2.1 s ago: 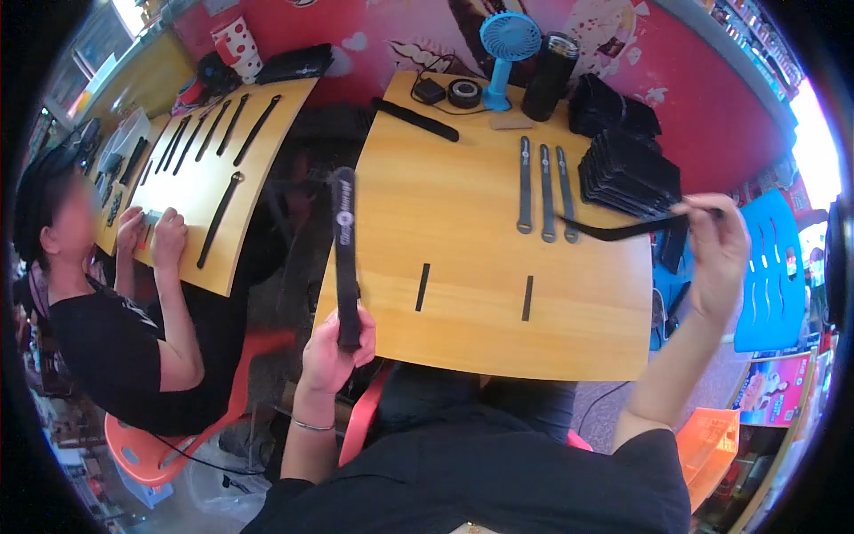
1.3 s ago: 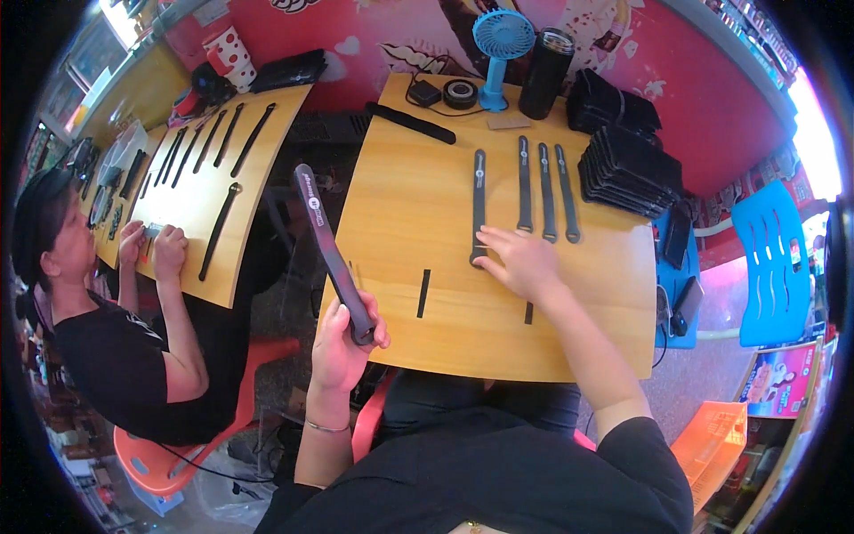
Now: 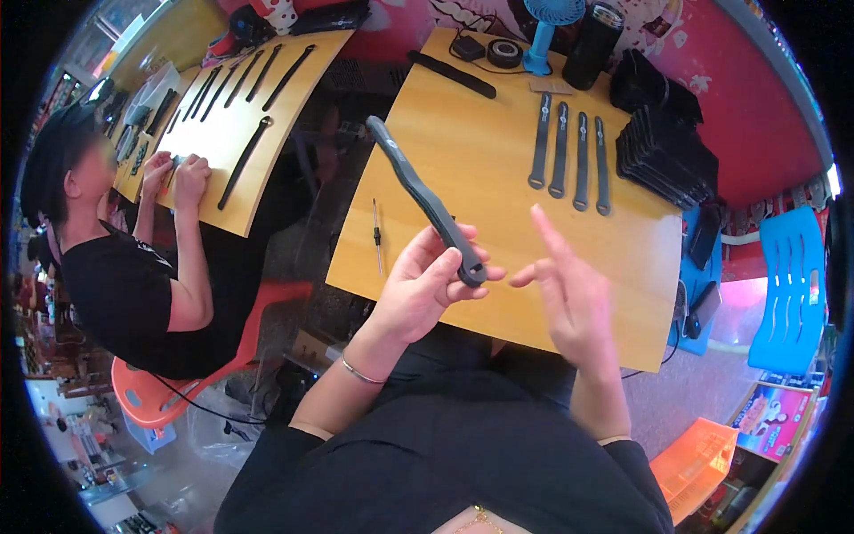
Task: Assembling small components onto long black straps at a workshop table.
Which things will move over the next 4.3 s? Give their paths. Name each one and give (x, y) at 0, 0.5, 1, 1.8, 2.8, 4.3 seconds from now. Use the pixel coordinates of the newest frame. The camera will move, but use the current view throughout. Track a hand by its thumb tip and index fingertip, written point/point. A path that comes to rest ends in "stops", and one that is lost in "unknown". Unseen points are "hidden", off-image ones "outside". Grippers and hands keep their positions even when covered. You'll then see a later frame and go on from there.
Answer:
stack of black straps: (426, 198) (379, 216) (377, 221) (370, 205) (430, 163) (520, 206)
left hand: (451, 242)/(474, 225) (460, 261)/(461, 227) (466, 266)/(459, 230) (470, 267)/(460, 227) (481, 277)/(466, 202) (476, 281)/(472, 248)
right hand: (541, 266)/(542, 208) (511, 302)/(497, 267) (515, 298)/(502, 265) (492, 292)/(488, 258) (496, 280)/(486, 260) (535, 266)/(540, 242)

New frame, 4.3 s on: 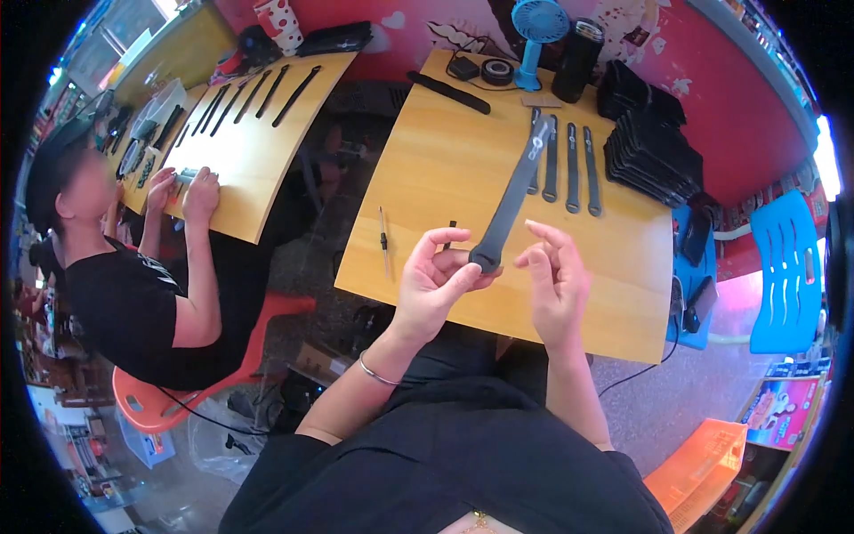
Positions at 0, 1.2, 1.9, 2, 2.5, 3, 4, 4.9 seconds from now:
stack of black straps: (514, 196) (398, 234) (411, 225) (405, 225) (398, 224) (396, 215) (402, 207) (408, 205)
left hand: (478, 266)/(473, 237) (455, 275)/(463, 249) (451, 254)/(460, 232) (452, 257)/(460, 233) (450, 257)/(454, 231) (457, 258)/(458, 234) (464, 259)/(455, 233) (464, 258)/(459, 255)
right hand: (530, 249)/(533, 227) (516, 287)/(507, 256) (499, 279)/(483, 251) (498, 278)/(483, 250) (497, 280)/(481, 253) (493, 280)/(479, 254) (490, 278)/(479, 256) (486, 276)/(478, 257)

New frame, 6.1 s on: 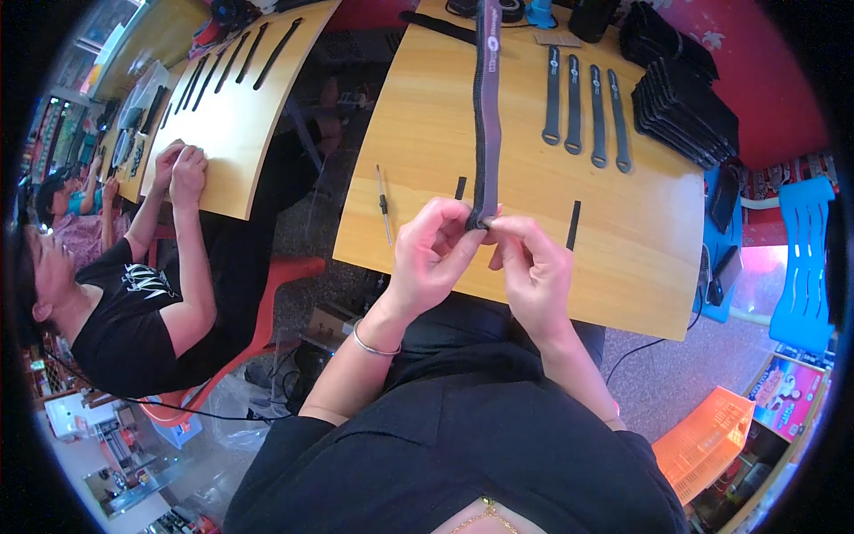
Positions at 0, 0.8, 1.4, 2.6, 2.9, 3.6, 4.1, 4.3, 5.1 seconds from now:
stack of black straps: (487, 113) (460, 146) (441, 152) (472, 197) (501, 197) (526, 224) (398, 215) (370, 195) (386, 184)
black strap with logo: hidden hidden hidden hidden hidden (533, 230) (652, 50) (570, 35) (517, 108)
left hand: (479, 229)/(476, 216) (479, 234)/(474, 221) (491, 250)/(478, 245) (478, 292)/(449, 297) (482, 296)/(466, 284) (483, 286)/(507, 281) (369, 270)/(407, 281) (354, 254)/(401, 262) (371, 241)/(407, 245)
right hand: (502, 231)/(496, 216) (491, 238)/(489, 223) (498, 236)/(499, 234) (477, 334)/(480, 243) (492, 279)/(479, 266) (577, 197)/(565, 186) (724, 23)/(704, 4) (594, 10)/outside (515, 164)/(512, 142)

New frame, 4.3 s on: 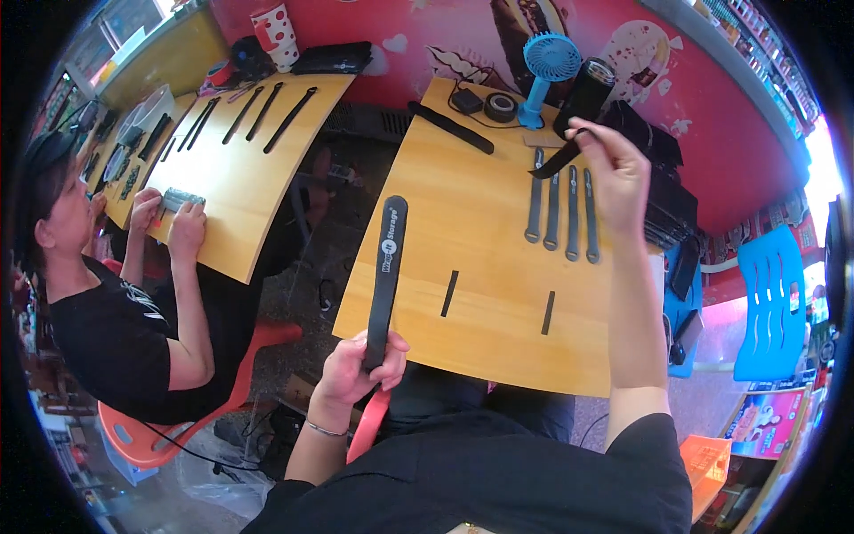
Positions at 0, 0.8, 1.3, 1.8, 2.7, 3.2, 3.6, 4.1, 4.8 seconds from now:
stack of black straps: (384, 283) (397, 275) (399, 273) (395, 277) (401, 282) (387, 288) (379, 302) (375, 286) (395, 266)
black strap with logo: (560, 156) (506, 210) (510, 200) (510, 183) stops
wooden toothpick: hidden hidden hidden (578, 233) (492, 336) (493, 335) hidden hidden hidden
left hand: (367, 333)/(407, 342) (382, 323)/(413, 328) (387, 320)/(418, 321) (404, 320)/(428, 305) (464, 315)/(460, 289) (475, 320)/(462, 291) (477, 321)/(463, 293) (484, 324)/(462, 288) (486, 317)/(471, 264)
right hand: (583, 136)/(577, 120) (499, 257)/(498, 239) (505, 236)/(509, 221) (515, 214)/(516, 203) (500, 339)/(495, 312) (507, 337)/(492, 315) (498, 334)/(493, 313) (486, 328)/(484, 314) (499, 314)/(493, 309)

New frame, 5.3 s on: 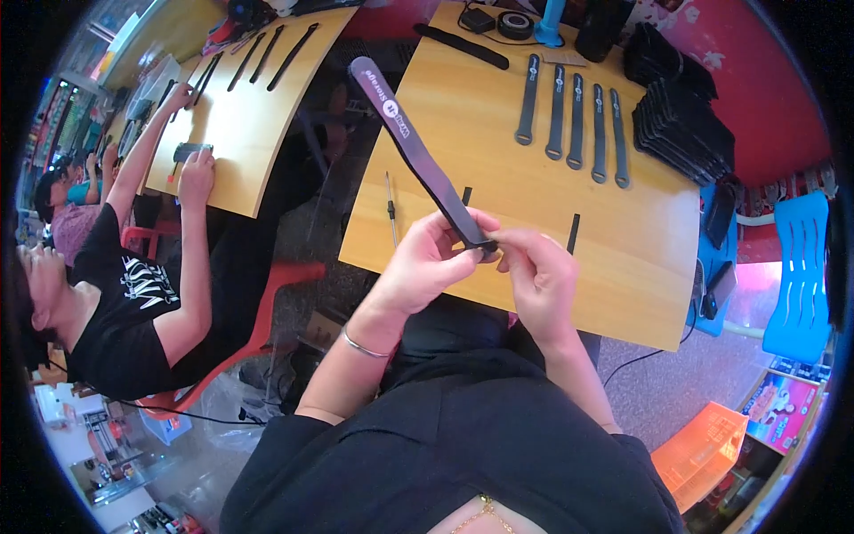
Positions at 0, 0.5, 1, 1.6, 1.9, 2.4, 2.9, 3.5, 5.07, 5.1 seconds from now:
stack of black straps: (422, 160) (449, 171) (526, 250) (473, 227) (494, 228) (417, 247) (353, 204) (357, 198) (420, 192) (419, 192)
black strap with logo: hidden hidden (565, 235) (482, 229) (506, 237) (741, 179) (447, 103) (437, 80) (460, 72) (460, 72)
wooden toothpick: hidden hidden hidden hidden (586, 284) (724, 201) (622, 134) (538, 99) (521, 261) (521, 260)
left hand: (484, 248)/(494, 213) (489, 249)/(493, 257) (475, 316)/(464, 311) (508, 275)/(516, 241) (507, 265)/(519, 238) (413, 290)/(424, 295) (361, 219)/(392, 191) (362, 207)/(378, 174) (486, 231)/(483, 184) (485, 231)/(484, 185)
right hand: (508, 242)/(504, 230) (505, 257)/(512, 234) (595, 202)/(601, 203) (483, 342)/(483, 280) (497, 300)/(486, 278) (786, 154)/(775, 128) (491, 102)/(469, 92) (469, 107)/(464, 97) (531, 263)/(525, 232) (530, 262)/(524, 232)

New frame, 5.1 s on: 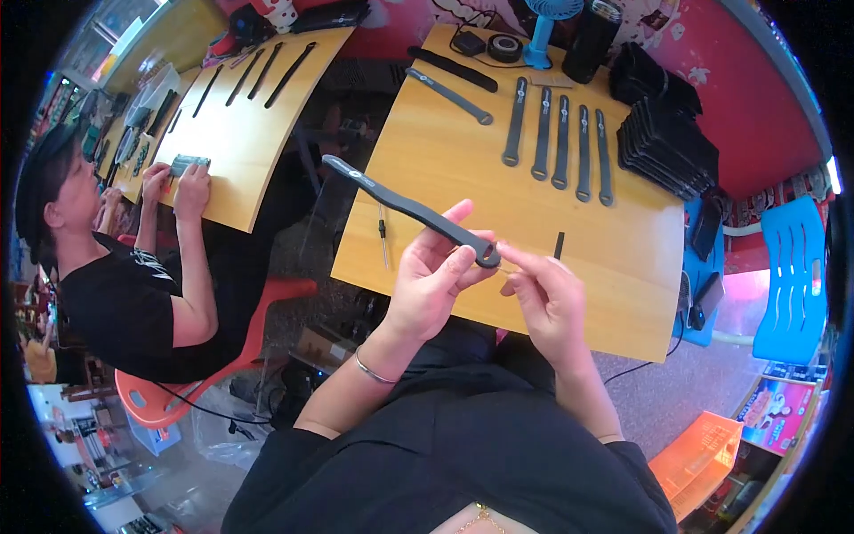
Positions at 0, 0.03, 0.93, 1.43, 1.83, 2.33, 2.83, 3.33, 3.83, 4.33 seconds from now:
stack of black straps: (410, 208) (409, 208) (395, 205) (413, 186) (471, 149) (501, 152) (449, 168) (472, 178) (474, 201) (477, 216)
wooden toothpick: (504, 272) (504, 272) (498, 267) hidden hidden hidden hidden hidden hidden (500, 302)
left hand: (471, 245)/(470, 201) (471, 245)/(470, 202) (480, 249)/(468, 208) (481, 252)/(462, 234) (482, 257)/(474, 237) (479, 256)/(474, 236) (489, 249)/(475, 254) (472, 268)/(464, 278) (482, 297)/(473, 299) (478, 266)/(499, 241)
right hand: (514, 274)/(507, 245) (513, 274)/(507, 245) (505, 270)/(500, 246) (494, 261)/(492, 246) (495, 256)/(492, 244) (491, 256)/(488, 246) (501, 252)/(498, 241) (508, 262)/(502, 248) (529, 249)/(527, 242) (486, 304)/(474, 276)

